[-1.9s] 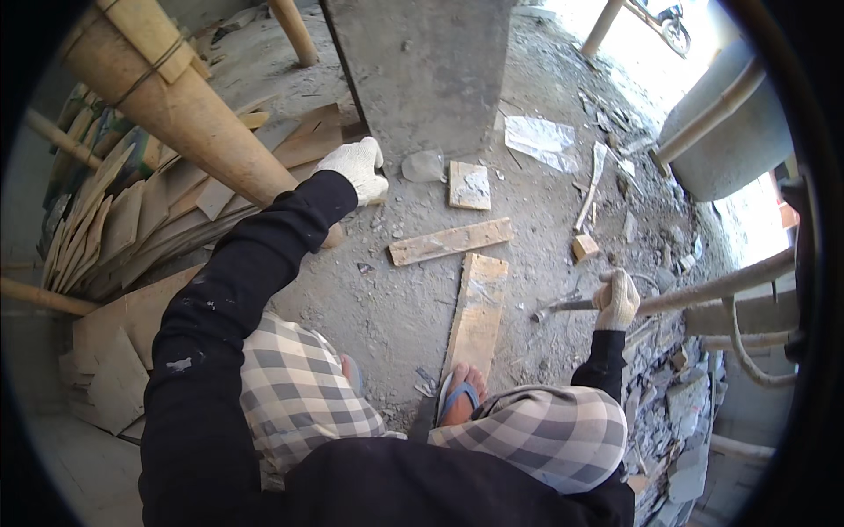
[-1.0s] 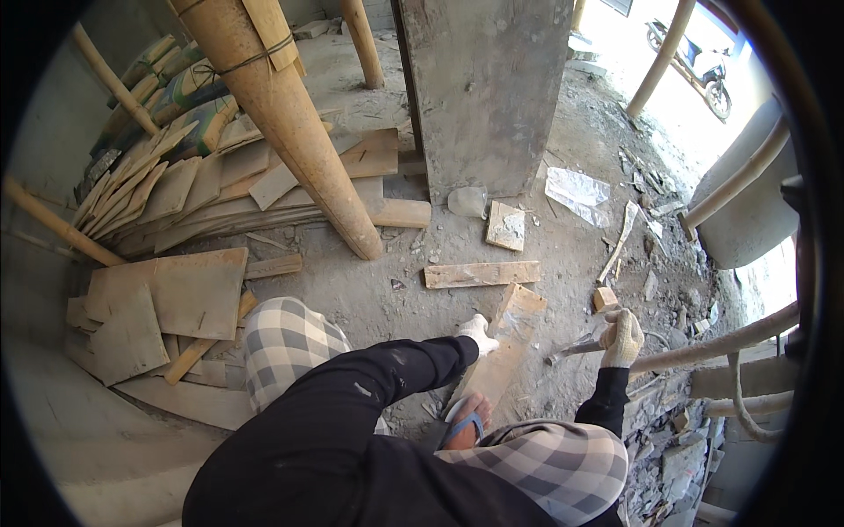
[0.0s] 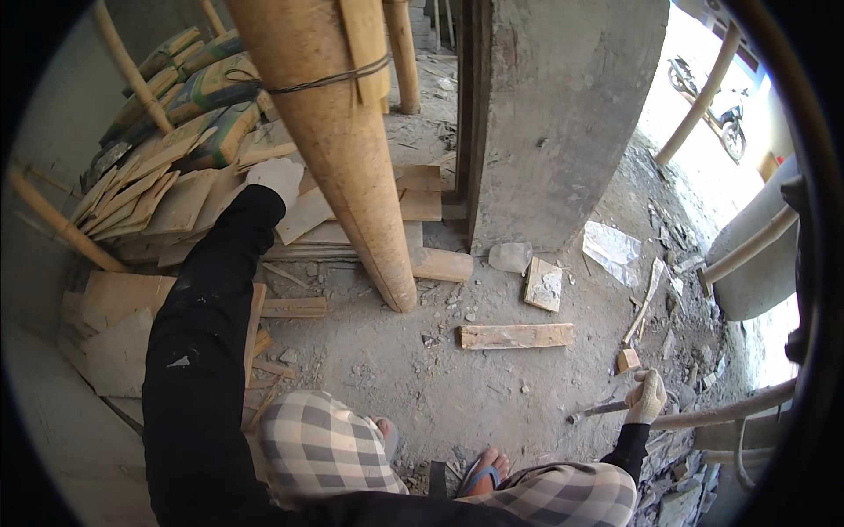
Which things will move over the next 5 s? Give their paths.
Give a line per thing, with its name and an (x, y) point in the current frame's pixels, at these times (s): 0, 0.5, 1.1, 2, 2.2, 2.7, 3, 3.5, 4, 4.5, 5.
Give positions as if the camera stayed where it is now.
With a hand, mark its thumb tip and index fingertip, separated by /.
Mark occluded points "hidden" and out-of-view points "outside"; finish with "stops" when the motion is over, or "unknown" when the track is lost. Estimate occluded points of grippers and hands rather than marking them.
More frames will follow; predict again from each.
claw hammer: (604, 408) (609, 416) (607, 411) (607, 417) (608, 416) (610, 407) (620, 404) (628, 413) (614, 412) (597, 410) (541, 398)
wide wooden plank: (274, 182) (322, 174) stops
small square cement-crusted board: (543, 285) (543, 285) (543, 285) (543, 285) (543, 285) (543, 285) (543, 285) (549, 284) (602, 357) (554, 352) (513, 327)
left hand: (292, 181)/(294, 164) (402, 196)/(391, 195) (373, 176)/(369, 174) (388, 190)/(399, 180) (389, 172)/(389, 154) (350, 283)/(342, 273) (472, 365)/(487, 350) (530, 291)/(516, 295) (509, 349)/(512, 332) (480, 352)/(479, 339) (452, 338)/(433, 308)
right hand: (654, 372)/(640, 380) (665, 407)/(651, 413) (656, 395)/(641, 404) (660, 409)/(646, 413) (663, 405)/(648, 410) (653, 400)/(637, 410) (649, 382)/(635, 387) (654, 404)/(640, 406) (638, 371)/(625, 381) (611, 342)/(590, 373) (576, 345)/(558, 366)

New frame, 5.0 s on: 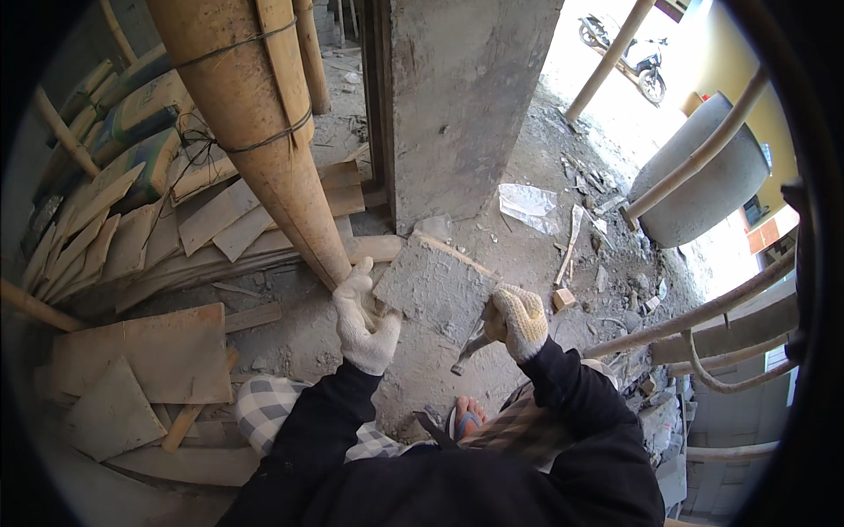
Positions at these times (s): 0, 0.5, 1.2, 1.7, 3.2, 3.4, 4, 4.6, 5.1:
claw hammer: (480, 341) (461, 352) (452, 355) (471, 339) (582, 329) (568, 276) (579, 318) (607, 362) (589, 316)
small square cement-crusted board: (438, 289) (441, 300) (429, 294) (406, 317) (482, 362) (478, 334) (473, 338) (509, 343) (481, 333)
left hand: (395, 309)/(373, 288) (404, 307)/(420, 286) (435, 319)/(412, 254) (417, 308)/(393, 267) (495, 354)/(475, 340) (493, 310)/(471, 302) (487, 297)/(468, 306) (519, 315)/(512, 310) (454, 303)/(467, 299)
right hand: (498, 293)/(489, 313) (493, 304)/(490, 322) (448, 326)/(452, 321) (476, 297)/(469, 302) (690, 214)/(658, 213) (639, 144)/(607, 145) (685, 267)/(653, 269) (711, 350)/(685, 348) (714, 253)/(670, 260)

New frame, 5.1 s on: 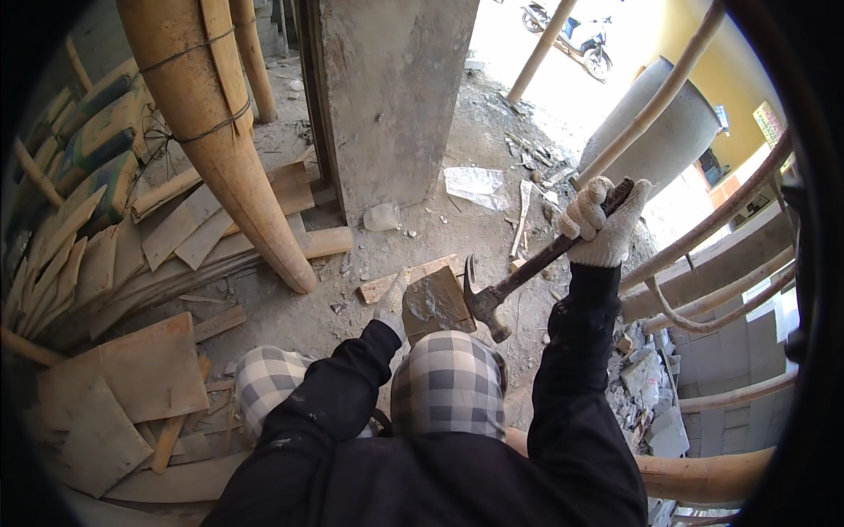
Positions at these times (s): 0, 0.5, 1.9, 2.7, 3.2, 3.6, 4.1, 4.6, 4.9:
claw hammer: (535, 265) (540, 279) (470, 291) (522, 272) (524, 262) (518, 262) (532, 280) (550, 280) (542, 282)
small square cement-crusted board: (437, 304) (436, 296) (412, 238) (423, 298) (438, 305) (409, 335) (415, 331) (423, 300) (443, 295)
left hand: (408, 281)/(421, 277) (395, 269)/(410, 270) (381, 229)/(380, 244) (430, 287)/(399, 278) (433, 282)/(422, 283) (401, 321)/(404, 298) (409, 332)/(420, 322) (420, 309)/(411, 296) (433, 297)/(434, 294)
right hand: (654, 186)/(606, 196) (678, 234)/(626, 230) (448, 241)/(446, 226) (626, 174)/(552, 191) (664, 191)/(592, 196) (621, 214)/(544, 215) (626, 243)/(557, 237) (612, 238)/(558, 242) (613, 214)/(552, 228)

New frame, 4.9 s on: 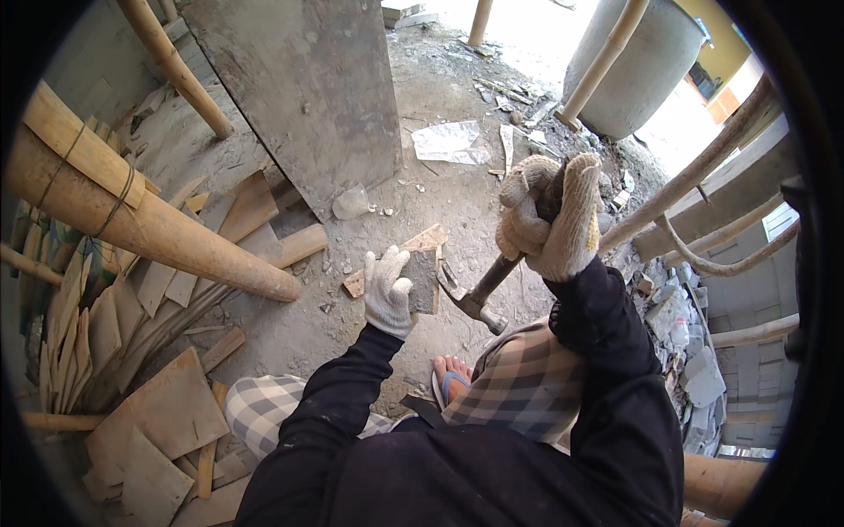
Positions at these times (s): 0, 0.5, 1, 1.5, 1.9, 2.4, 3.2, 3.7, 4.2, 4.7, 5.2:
claw hammer: (501, 267) (503, 254) (538, 257) (526, 250) (546, 279) (551, 232) (350, 197) (433, 276) (433, 285) (433, 293) (433, 293)
small square cement-crusted board: (418, 281) (414, 284) (447, 273) (414, 309) (422, 306) (429, 293) (408, 299) (301, 322) (348, 364) (453, 386) (438, 379)
left hand: (410, 284)/(406, 283) (417, 289)/(403, 285) (457, 288)/(431, 249) (444, 273)/(419, 263) (434, 266)/(428, 265) (447, 244)/(427, 254) (389, 256)/(407, 289) (281, 305)/(313, 295) (336, 352)/(361, 331) (436, 359)/(443, 348) (433, 357)/(438, 340)
right hand: (586, 159)/(505, 193) (627, 144)/(545, 153) (735, 195)/(600, 180) (657, 130)/(598, 145) (677, 212)/(633, 214) (668, 115)/(609, 144) (275, 116)/(316, 179) (400, 307)/(409, 293) (380, 281)/(376, 277) (383, 282)/(373, 267) (350, 284)/(348, 281)

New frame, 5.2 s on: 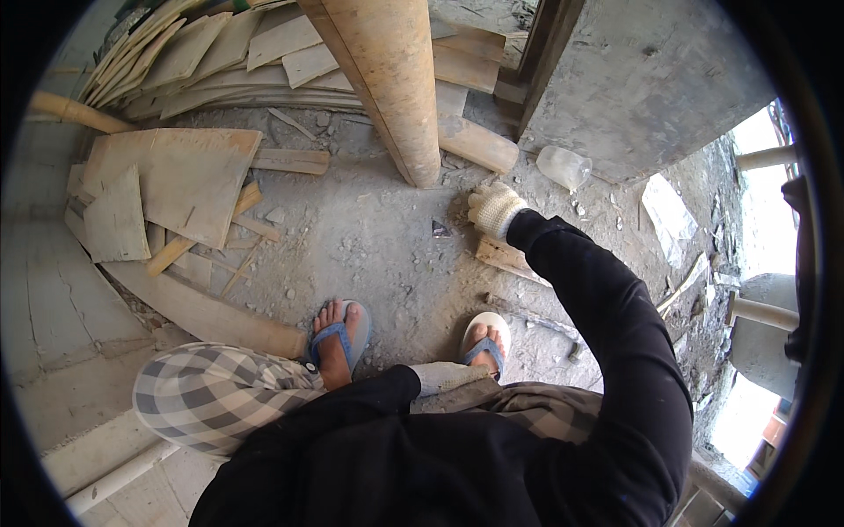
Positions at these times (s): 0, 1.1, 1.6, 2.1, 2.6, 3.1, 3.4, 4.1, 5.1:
claw hammer: (534, 318) (534, 318) (534, 318) (531, 318) (546, 287) (548, 291) (549, 294) (552, 301) (549, 287)
small square cement-crusted board: (458, 394) (449, 395) (443, 397) (439, 400) (441, 399) (441, 395) (443, 390) (450, 352) (430, 260)
narrow wooden plank: (527, 267) (527, 267) (527, 267) (527, 267) (550, 259) (542, 255) stops
left hand: (474, 370)/(496, 366) (454, 381)/(472, 370) (450, 380)/(470, 373) (451, 383)/(463, 375) (455, 383)/(462, 384) (461, 377)/(470, 378) (457, 376)/(463, 376) (450, 316)/(464, 323) (391, 261)/(399, 254)
right hand: (479, 225)/(480, 219) (477, 222)/(474, 215) (479, 207)/(479, 198) (524, 332)/(515, 328) (533, 303)/(531, 294) (490, 292)/(494, 288) (486, 291)/(486, 284) (514, 69)/(532, 43) (547, 295)/(551, 278)

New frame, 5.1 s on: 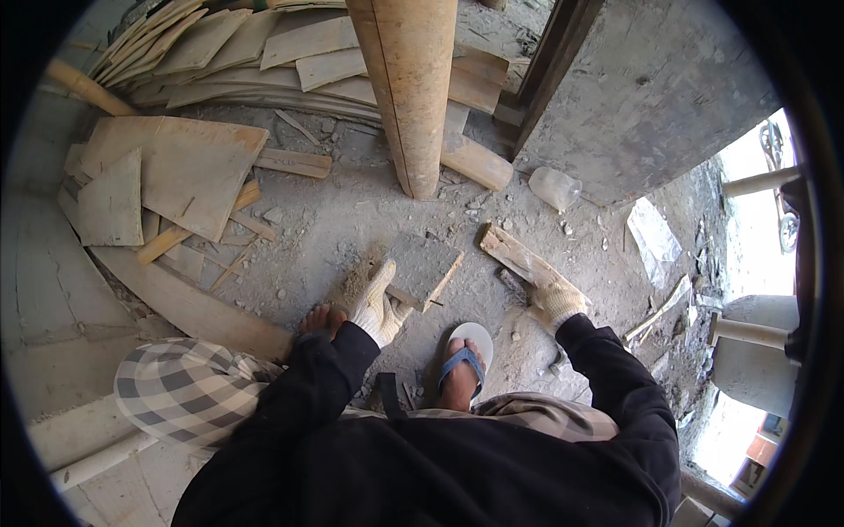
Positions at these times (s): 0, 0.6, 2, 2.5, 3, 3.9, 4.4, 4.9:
claw hammer: (534, 303) (549, 311) (566, 298) (631, 296) (670, 368) (538, 338) stops
small square cement-crusted board: (422, 269) (415, 284) (450, 358) (497, 335) (485, 269) (417, 260) (430, 341) (455, 397)
left hand: (384, 267)/(392, 262) (419, 299)/(413, 272) (452, 354)/(456, 333) (523, 300)/(503, 313) (490, 241)/(470, 248) (411, 276)/(394, 255) (432, 299)/(340, 247) (444, 433)/(456, 383)
right hand: (532, 310)/(537, 294) (549, 309)/(549, 298) (631, 244)/(564, 283) (703, 251)/(676, 240) (695, 386)/(675, 353) (481, 290)/(488, 280) (465, 318)/(477, 320) (475, 412)/(455, 406)

